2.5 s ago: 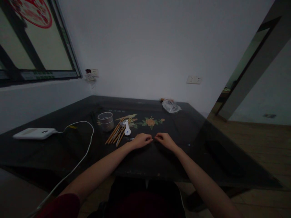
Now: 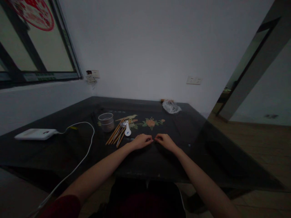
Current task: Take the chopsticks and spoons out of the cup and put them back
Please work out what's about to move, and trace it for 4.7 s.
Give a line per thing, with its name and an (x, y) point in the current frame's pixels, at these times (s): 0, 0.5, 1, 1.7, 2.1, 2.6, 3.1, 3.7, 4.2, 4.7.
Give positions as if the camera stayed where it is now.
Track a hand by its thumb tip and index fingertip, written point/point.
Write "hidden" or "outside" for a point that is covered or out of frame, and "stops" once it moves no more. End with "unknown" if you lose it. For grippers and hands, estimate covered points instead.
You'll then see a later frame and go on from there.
bunch of wooden chopsticks: (117, 134) (117, 134) (117, 134) (117, 134) (117, 134) (117, 134) (117, 134) (117, 134) (118, 139) (119, 140)
left hand: (152, 141)/(151, 143) (153, 141)/(151, 143) (152, 141)/(151, 143) (152, 141)/(151, 143) (152, 142)/(151, 143) (152, 142)/(151, 143) (152, 142)/(151, 143) (139, 123)/(139, 125) (128, 128)/(126, 121) (127, 131)/(126, 124)

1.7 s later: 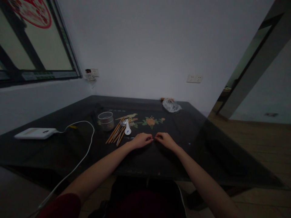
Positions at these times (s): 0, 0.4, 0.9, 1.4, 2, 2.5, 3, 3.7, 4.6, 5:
bunch of wooden chopsticks: (117, 133) (117, 133) (117, 133) (117, 133) (117, 133) (119, 138) (119, 139) (119, 139) (119, 140) (124, 139)
metal spoon: (124, 124) (124, 124) (124, 124) (124, 124) (124, 124) (124, 124) (124, 124) (124, 124) (126, 124) (130, 124)
left hand: (152, 140)/(151, 142) (152, 141)/(151, 142) (152, 141)/(152, 142) (152, 141)/(151, 142) (139, 122)/(139, 124) (128, 127)/(126, 120) (127, 130)/(126, 123) (127, 131)/(127, 125) (127, 132)/(128, 126) unknown

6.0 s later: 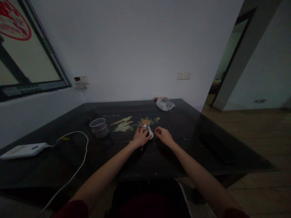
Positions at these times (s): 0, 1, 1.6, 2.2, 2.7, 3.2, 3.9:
white ceramic spoon: (142, 135) (161, 135) (161, 136) (161, 136) (161, 136) (161, 136) (159, 133)
bunch of wooden chopsticks: (132, 142) (151, 142) (151, 143) (153, 140) (153, 140) (146, 142) (146, 142)
metal spoon: (137, 128) (154, 127) stops
right hand: (156, 133)/(155, 133) (161, 131)/(160, 131) (160, 131)/(159, 131) (160, 132)/(159, 132) (160, 133)/(159, 132) (160, 131)/(159, 131) (158, 125)/(156, 121)

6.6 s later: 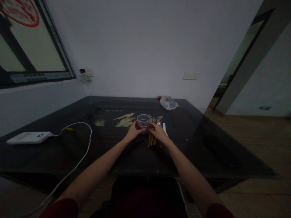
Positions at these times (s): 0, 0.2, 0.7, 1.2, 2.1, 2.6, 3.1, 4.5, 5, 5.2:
left hand: (145, 129)/(141, 121) (145, 130)/(141, 121) (146, 131)/(142, 121) (146, 131)/(143, 121) (146, 131)/(143, 122) (146, 132)/(143, 122) (146, 132)/(142, 122) (152, 141)/(156, 140) (153, 147)/(153, 144) (154, 149)/(153, 144)
right hand: (150, 130)/(147, 124) (149, 132)/(148, 123) (149, 135)/(149, 124) (150, 136)/(150, 127) (150, 136)/(150, 128) (151, 137)/(150, 128) (150, 135)/(150, 128) (154, 129)/(154, 129) (154, 128)/(154, 127) (154, 127)/(153, 126)

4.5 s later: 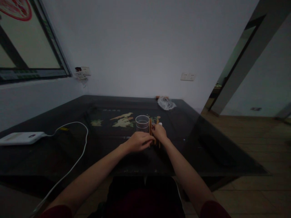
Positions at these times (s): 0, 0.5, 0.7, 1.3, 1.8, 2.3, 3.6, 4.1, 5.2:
pair of brown wooden chopsticks: (151, 128) (150, 130) (151, 131) (151, 133) (151, 129) (156, 121) (150, 120) (150, 120) (151, 123)
left hand: (150, 141)/(154, 140) (151, 147)/(151, 144) (152, 149)/(151, 144) (150, 148)/(152, 144) (150, 148)/(153, 143) (151, 144)/(153, 143) (148, 133)/(149, 131) (148, 133)/(149, 131) (141, 126)/(134, 115)
right hand: (152, 129)/(152, 129) (151, 128)/(152, 127) (152, 127)/(151, 126) (149, 125)/(149, 124) (149, 122)/(151, 123) (155, 115)/(155, 117) (147, 122)/(147, 121) (148, 123)/(147, 122) (150, 121)/(149, 120)

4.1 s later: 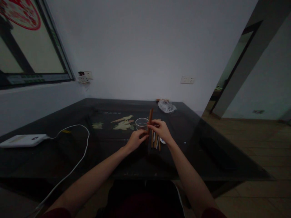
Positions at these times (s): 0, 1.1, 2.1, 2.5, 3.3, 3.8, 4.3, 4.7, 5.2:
pair of brown wooden chopsticks: (150, 123) (151, 126) (155, 120) (150, 105) (144, 114) stops
left hand: (148, 136)/(149, 134) (142, 129)/(135, 118) (145, 134)/(140, 124) stops
right hand: (147, 126)/(147, 124) (150, 124)/(149, 123) (154, 117)/(154, 116) (149, 102)/(149, 102) (142, 115)/(142, 114) stops

